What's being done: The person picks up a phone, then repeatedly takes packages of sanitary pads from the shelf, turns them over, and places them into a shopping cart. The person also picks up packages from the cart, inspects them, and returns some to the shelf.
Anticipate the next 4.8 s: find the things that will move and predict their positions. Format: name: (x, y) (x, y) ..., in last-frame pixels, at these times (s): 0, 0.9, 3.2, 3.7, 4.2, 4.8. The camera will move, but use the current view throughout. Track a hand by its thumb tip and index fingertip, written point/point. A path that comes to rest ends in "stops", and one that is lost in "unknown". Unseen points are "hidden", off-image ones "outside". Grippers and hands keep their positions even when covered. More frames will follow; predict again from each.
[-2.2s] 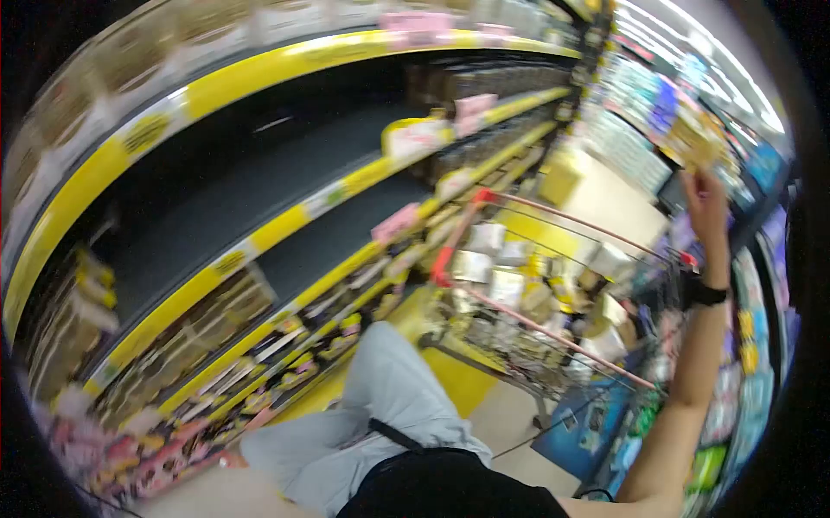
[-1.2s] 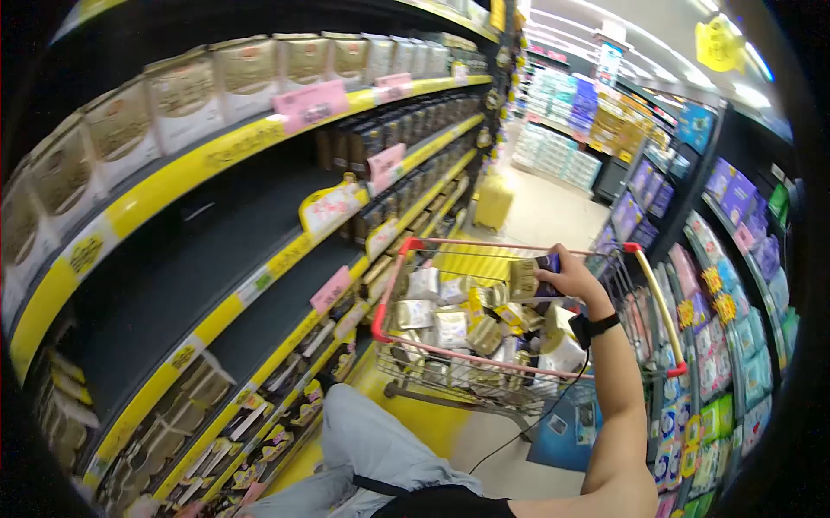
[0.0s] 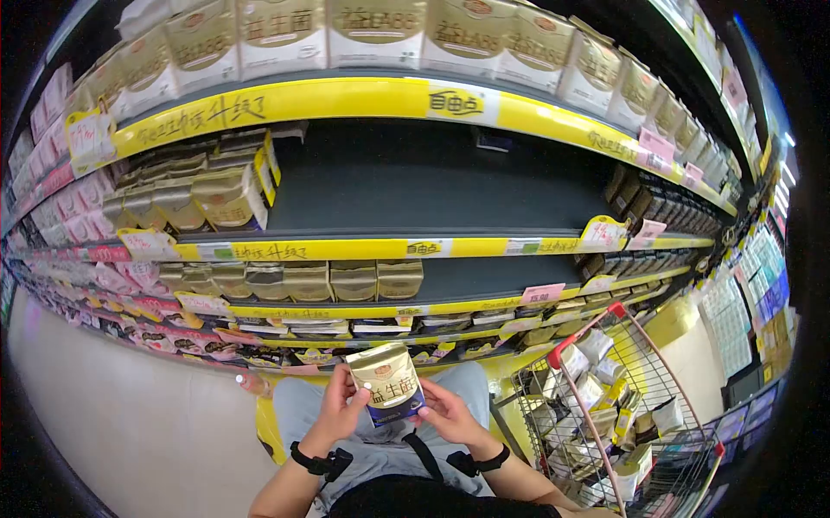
gold and blue sanitary pad pack: (386, 383) (311, 220) (286, 196) stops
gold and blue sanitary pad pack: hidden hidden (605, 423) (616, 366) (538, 182) (411, 162)
left hand: (368, 390)/(361, 368) (298, 249)/(289, 187) (353, 396)/(352, 416) (350, 399)/(349, 415) (337, 413)/(334, 427) (350, 428)/(342, 436)
right hand: (419, 412)/(414, 379) (420, 421)/(410, 414) (601, 425)/(609, 407) (626, 362)/(622, 353) (543, 187)/(562, 168) (422, 169)/(420, 141)

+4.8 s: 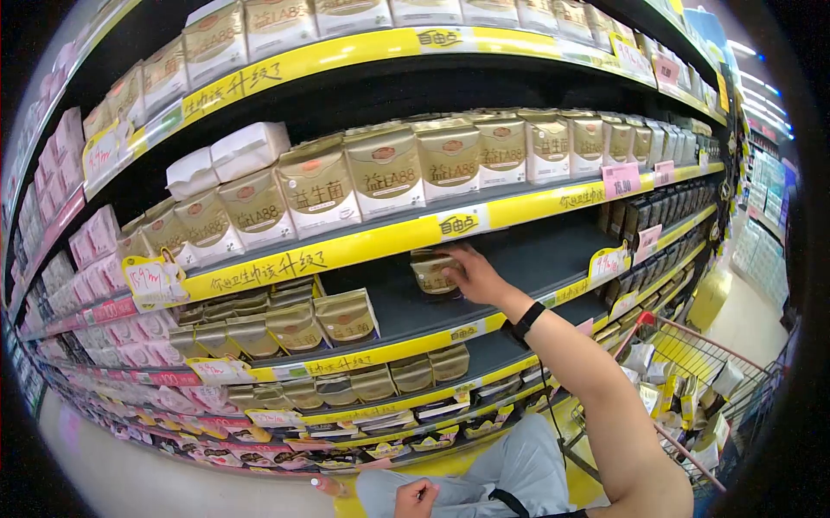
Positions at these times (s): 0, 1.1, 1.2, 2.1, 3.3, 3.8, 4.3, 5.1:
gold and blue sanitary pad pack: (436, 271) (340, 288) stops
left hand: (437, 487)/(431, 496) (436, 493)/(430, 501) (441, 492)/(434, 500) (447, 495)/(440, 501) (448, 495)/(440, 503) (435, 498)/(431, 502) (472, 481)/(462, 488) (479, 482)/(468, 490)
right hand: (445, 273)/(438, 252) (377, 331)/(369, 268) (368, 336)/(369, 265) (354, 297)/(367, 277) (355, 274)/(346, 270) (422, 338)/(420, 307) (667, 342)/(661, 345) (701, 358)/(687, 359)

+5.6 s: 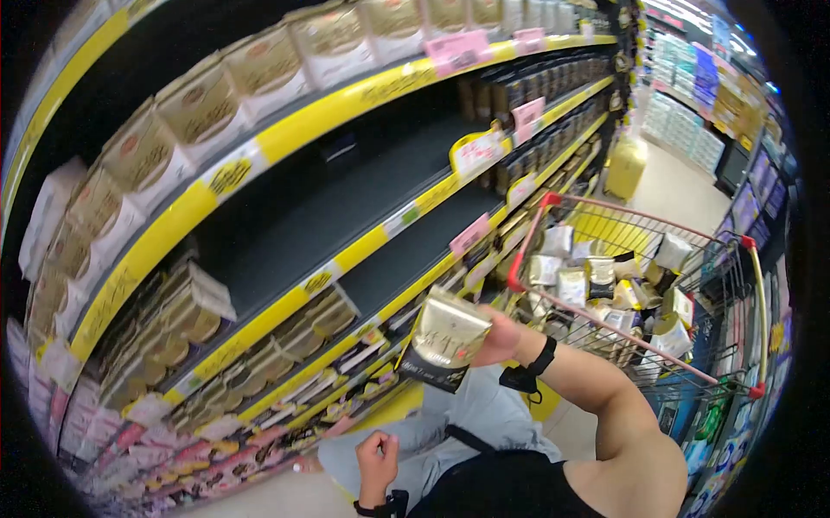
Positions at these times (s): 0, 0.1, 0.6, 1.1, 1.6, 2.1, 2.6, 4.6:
gold, black and yellow sanitary pad pack: (444, 339) (407, 397) (388, 437) (393, 417) (305, 229) (240, 242) (218, 253) (190, 268)
left hand: (395, 438)/(389, 444) (383, 447)/(380, 439) (351, 448)/(359, 431) (373, 437)/(361, 420) (389, 446)/(386, 435) (367, 456)/(374, 448) (365, 464)/(370, 457) (477, 435)/(472, 428)
right hand: (469, 313)/(427, 329) (421, 369)/(395, 389) (395, 402)/(391, 415) (398, 415)/(385, 397) (300, 219)/(311, 199) (237, 239)/(229, 211) (205, 264)/(195, 245) (637, 216)/(617, 208)

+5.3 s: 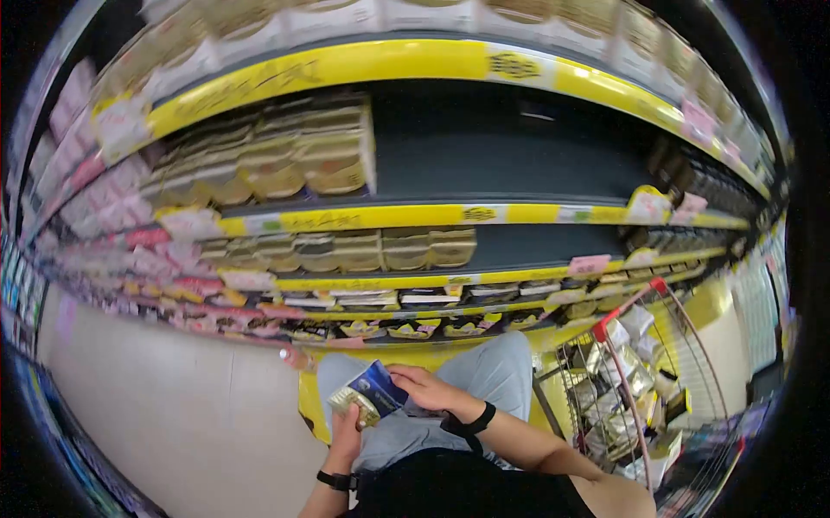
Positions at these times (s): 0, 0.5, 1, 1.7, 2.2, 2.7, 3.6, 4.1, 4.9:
gold and navy sanitary pad pack: (368, 394) (397, 365) (433, 377) (528, 278) (523, 239) (520, 234) (480, 217) hidden hidden
left hand: (354, 404)/(359, 395) (397, 372)/(369, 351) (440, 388)/(416, 360) (447, 400)/(444, 389) (450, 444)/(454, 430) (458, 449)/(462, 433) (459, 453)/(462, 433) (445, 451)/(457, 426) (478, 454)/(492, 439)
right hand: (393, 381)/(382, 370) (420, 394)/(420, 362) (438, 400)/(433, 363) (544, 281)/(544, 264) (537, 237)/(547, 217) (524, 239)/(534, 224) (483, 197)/(482, 179) (481, 213)/(475, 204) (711, 391)/(708, 398)

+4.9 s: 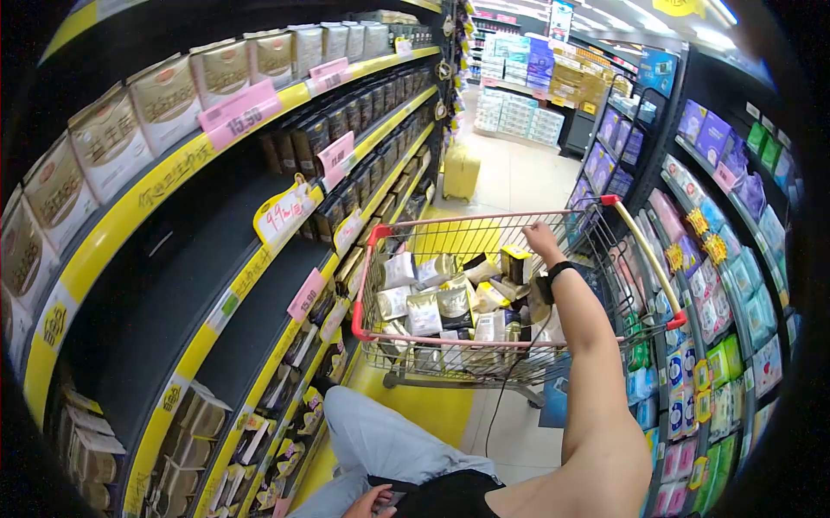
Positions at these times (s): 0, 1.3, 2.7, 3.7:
gold, black and yellow pad pack with white back: (538, 240) outside (285, 506) (311, 474)
left hand: (396, 509)/(392, 488) outside outside (330, 508)/(326, 495)
right hand: (522, 228)/(528, 232) outside (320, 512)/(293, 485) (307, 467)/(288, 445)

